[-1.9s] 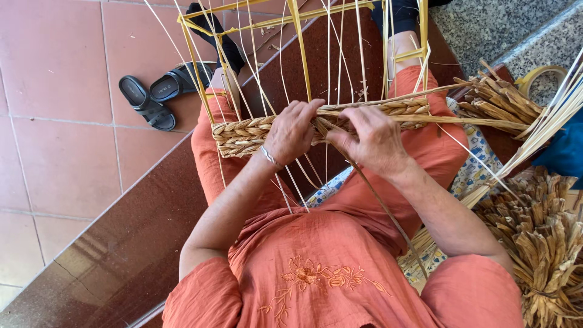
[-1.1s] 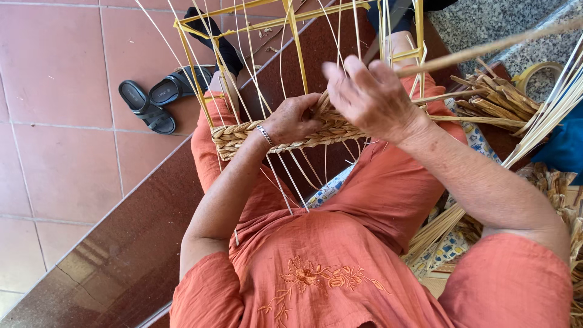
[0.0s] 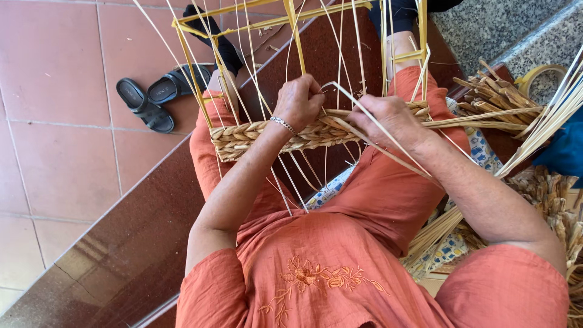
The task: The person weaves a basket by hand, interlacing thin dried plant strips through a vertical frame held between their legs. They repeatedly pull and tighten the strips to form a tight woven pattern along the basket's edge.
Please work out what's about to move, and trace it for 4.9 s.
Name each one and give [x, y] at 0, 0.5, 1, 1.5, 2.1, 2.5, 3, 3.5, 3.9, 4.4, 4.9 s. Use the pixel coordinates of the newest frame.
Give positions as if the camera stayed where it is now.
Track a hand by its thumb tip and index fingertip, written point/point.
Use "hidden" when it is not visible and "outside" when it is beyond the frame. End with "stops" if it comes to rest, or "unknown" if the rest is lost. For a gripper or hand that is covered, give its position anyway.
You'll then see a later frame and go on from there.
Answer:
left hand: [320, 93]/[317, 92] [321, 89]/[328, 76] [331, 100]/[333, 94] [336, 122]/[333, 112] [331, 114]/[329, 108] [334, 99]/[328, 90] [342, 97]/[345, 94] [343, 124]/[347, 108] [361, 104]/[353, 101] [347, 108]/[342, 103] [346, 101]/[342, 100]
right hand: [351, 118]/[359, 114] [362, 146]/[372, 122] [372, 129]/[374, 115] [358, 80]/[362, 79] [347, 112]/[358, 96] [363, 114]/[376, 114] [365, 136]/[367, 115] [359, 97]/[360, 96] [374, 105]/[384, 98] [366, 109]/[386, 106] [385, 139]/[401, 124]

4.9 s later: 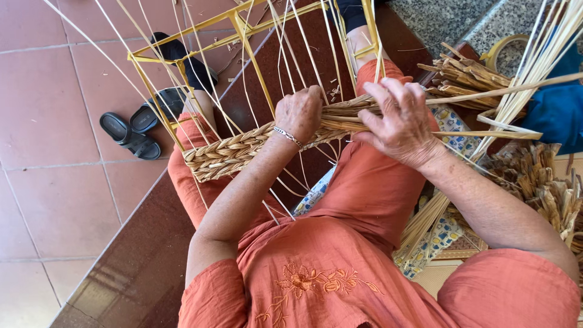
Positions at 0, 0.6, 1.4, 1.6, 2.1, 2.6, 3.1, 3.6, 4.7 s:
partly woven basket on a yellow frame: [266, 95] [266, 93] [265, 92] [265, 92] [271, 78] [269, 70] [273, 61] [271, 57] [278, 71]
left hand: [317, 99]/[313, 99] [327, 124]/[331, 106] [326, 111]/[321, 102] [324, 99]/[316, 94] [339, 85]/[328, 67] [353, 92]/[355, 62] [360, 80]/[352, 75] [355, 57]/[348, 51] [354, 65]/[350, 67]
right hand: [356, 132]/[368, 115] [350, 78]/[351, 74] [352, 96]/[370, 84] [362, 91]/[379, 93] [368, 112]/[373, 97] [379, 79]/[384, 72] [377, 50]/[383, 42] [375, 62]/[375, 58] [413, 84]/[428, 85]

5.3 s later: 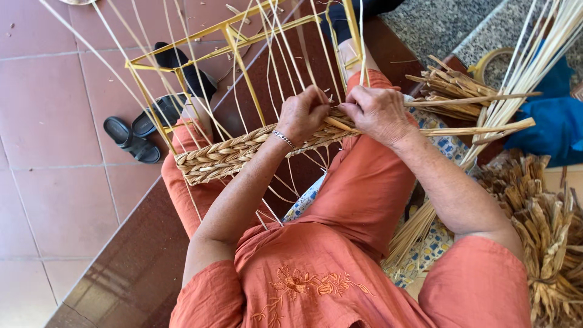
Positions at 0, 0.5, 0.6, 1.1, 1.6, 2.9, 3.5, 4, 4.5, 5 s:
left hand: [328, 106]/[323, 101] [322, 106]/[317, 95] [320, 107]/[316, 98] [317, 109]/[316, 104] [320, 118]/[315, 113] [324, 107]/[328, 107] [340, 119]/[334, 113] [333, 111]/[327, 106] [331, 99]/[317, 68] [351, 92]/[348, 93]
right hand: [342, 108]/[354, 104] [441, 160]/[441, 167] [456, 166]/[451, 178] [456, 88]/[458, 87] [339, 108]/[346, 104] [369, 133]/[374, 125] [364, 95]/[365, 87] [343, 102]/[357, 93] [361, 111]/[376, 102] [376, 127]/[381, 121]

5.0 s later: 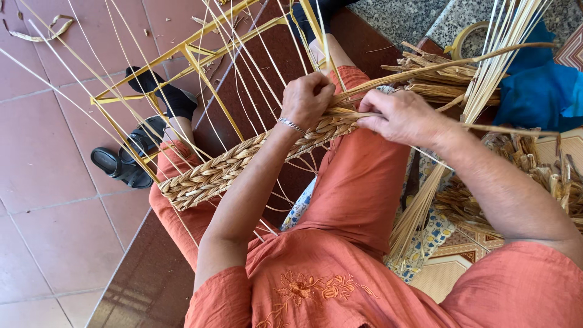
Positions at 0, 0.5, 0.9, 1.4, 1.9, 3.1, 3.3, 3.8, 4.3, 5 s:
left hand: [331, 88]/[328, 89] [336, 115]/[333, 103] [322, 92]/[325, 90] [270, 71]/[296, 87] [332, 108]/[324, 102] [343, 109]/[340, 102] [338, 103]/[332, 100] [327, 92]/[319, 81] [328, 86]/[313, 81] [325, 89]/[312, 84]
right hand: [362, 120]/[367, 113] [340, 72]/[344, 68] [356, 87]/[363, 81] [358, 97]/[360, 93] [337, 94]/[351, 84] [400, 108]/[408, 103] [415, 111]/[423, 102] [433, 48]/[431, 49] [342, 88]/[339, 82] [349, 93]/[356, 82]

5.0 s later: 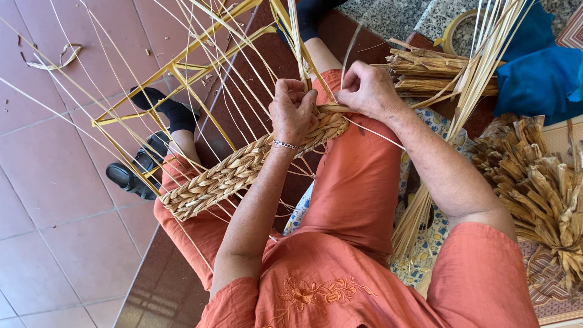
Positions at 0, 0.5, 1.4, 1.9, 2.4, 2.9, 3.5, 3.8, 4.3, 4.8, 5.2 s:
left hand: [314, 91]/[301, 87] [311, 93]/[304, 91] [299, 109]/[302, 97] [257, 160]/[259, 150] [301, 174]/[301, 145] [309, 156]/[325, 139] [319, 153]/[357, 145] [345, 178]/[362, 150] [346, 188]/[369, 165] [331, 224]/[346, 213] [355, 87]/[348, 81]
right hand: [341, 93]/[346, 81] [332, 94]/[335, 87] [325, 75]/[327, 77] [333, 64]/[334, 72] [373, 37]/[367, 51] [454, 39]/[421, 52] [369, 127]/[370, 128] [336, 173]/[326, 165] [347, 177]/[332, 163] [334, 191]/[320, 182] [366, 145]/[357, 141]

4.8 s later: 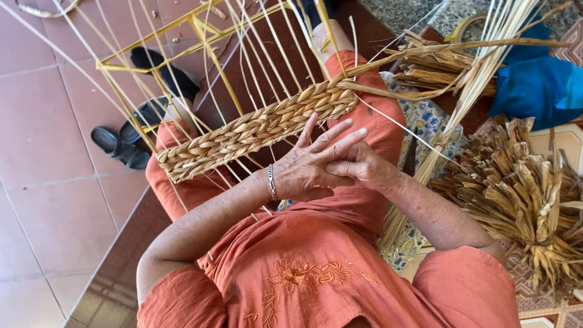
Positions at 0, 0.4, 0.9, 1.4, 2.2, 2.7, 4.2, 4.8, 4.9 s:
left hand: [329, 195]/[345, 185] [366, 67]/[359, 60] [359, 38]/[348, 40] [305, 88]/[313, 84] [319, 60]/[314, 42] [321, 59]/[305, 35] [312, 89]/[312, 83] [321, 92]/[315, 90] [319, 90]/[310, 85]
right hand: [334, 166]/[320, 156] [371, 121]/[363, 117] [361, 101]/[368, 102] [342, 70]/[350, 59] [333, 47]/[322, 56] [329, 57]/[326, 55] [334, 72]/[330, 65] [324, 66]/[323, 63] [322, 68]/[320, 67]

